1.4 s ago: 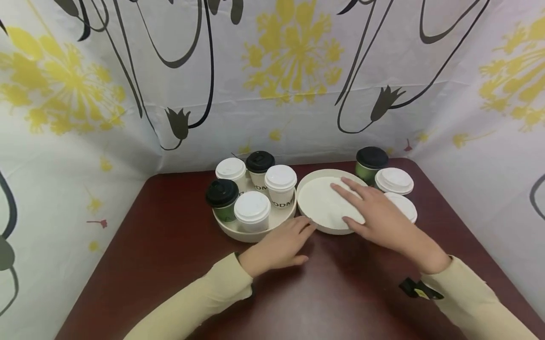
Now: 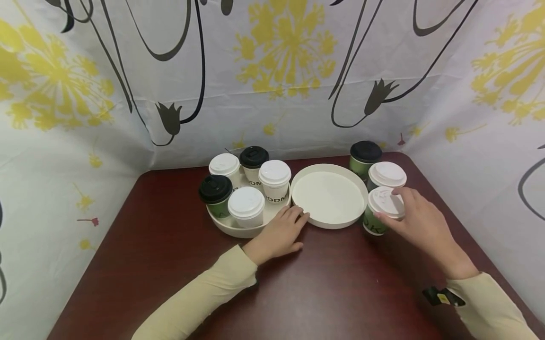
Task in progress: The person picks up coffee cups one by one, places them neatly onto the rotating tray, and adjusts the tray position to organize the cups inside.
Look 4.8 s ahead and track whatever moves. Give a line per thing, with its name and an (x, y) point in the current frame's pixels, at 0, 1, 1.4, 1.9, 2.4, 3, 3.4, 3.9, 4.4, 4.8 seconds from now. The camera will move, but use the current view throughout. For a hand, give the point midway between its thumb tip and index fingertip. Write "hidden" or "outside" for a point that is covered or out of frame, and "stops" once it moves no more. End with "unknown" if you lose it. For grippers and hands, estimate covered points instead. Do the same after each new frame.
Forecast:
green paper cup with white lid: (381, 210) (375, 190) (362, 189) (353, 192) (349, 195) (345, 199) stops
right hand: (392, 206) (385, 189) (371, 186) (362, 188) (357, 192) (353, 195) (351, 195) (349, 195) (349, 195) (359, 197)

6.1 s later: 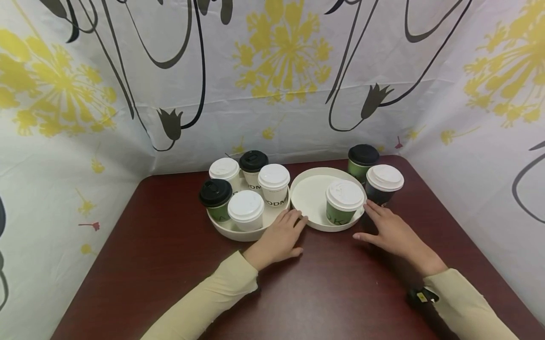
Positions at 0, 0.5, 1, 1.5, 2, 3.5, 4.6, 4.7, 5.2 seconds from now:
green paper cup with white lid: (343, 203) (341, 203) (339, 204) (336, 203) (332, 203) (316, 200) (308, 192) stops
left hand: (310, 234) (314, 237) (320, 240) (318, 239) (314, 236) (335, 246) (324, 241) (324, 242) (329, 245)
right hand: (364, 220) (363, 223) (362, 224) (365, 222) (369, 219) (361, 234) (365, 228) (365, 229) (359, 234)

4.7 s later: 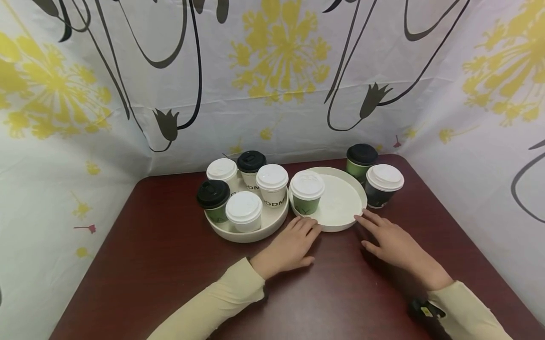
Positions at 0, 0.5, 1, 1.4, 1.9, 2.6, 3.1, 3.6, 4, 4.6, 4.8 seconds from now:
green paper cup with white lid: (307, 193) (304, 189) (305, 188) (305, 184) (305, 182) (306, 177) (307, 175) (309, 174) stops
right hand: (364, 230) (358, 235) (358, 235) (361, 231) (362, 232) (353, 239) (361, 234) (363, 230) (362, 231) (358, 235) (359, 235)

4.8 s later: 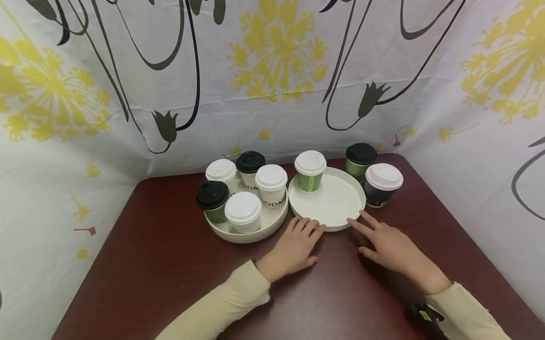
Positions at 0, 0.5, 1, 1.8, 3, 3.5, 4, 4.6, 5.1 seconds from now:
dark paper cup with white lid: (381, 185) (381, 185) (381, 185) (378, 185) (373, 175) (342, 182) (320, 190) (313, 190) (306, 192)
right hand: (359, 234) (362, 230) (364, 224) (384, 174) (377, 166) (346, 174) (323, 183) (316, 183) (309, 184)

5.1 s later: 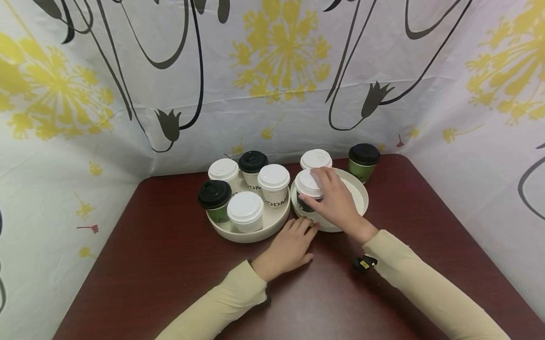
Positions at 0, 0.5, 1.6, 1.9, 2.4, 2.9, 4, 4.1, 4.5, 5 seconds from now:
green paper cup with white lid: (316, 161) (316, 161) (316, 161) (316, 161) (316, 161) (316, 161) (316, 161) (319, 163) (324, 164) (328, 165)
right hand: (311, 183) (309, 185) (307, 184) (307, 185) (317, 184) (354, 193) (366, 210) (366, 212) (364, 219) (363, 224)

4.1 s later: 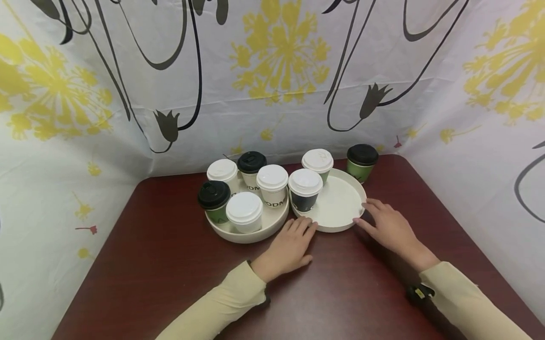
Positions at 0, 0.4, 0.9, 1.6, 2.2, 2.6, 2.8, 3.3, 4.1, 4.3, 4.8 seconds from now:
green paper cup with white lid: (318, 165) (322, 166) (325, 167) (330, 168) (333, 169) (336, 169) (338, 169) (341, 171) stops
dark paper cup with white lid: (305, 191) (304, 190) (304, 189) (304, 187) (303, 187) (303, 186) (303, 185) (303, 184) (302, 180) stops
left hand: (319, 240) (323, 242) (332, 244) (322, 241) (316, 238) (320, 239) (324, 241) (326, 241) (318, 237) stops
right hand: (364, 213) (362, 219) (361, 225) (364, 222) (365, 219) (365, 223) (363, 226) (362, 228) (366, 224) (365, 224) (366, 216)

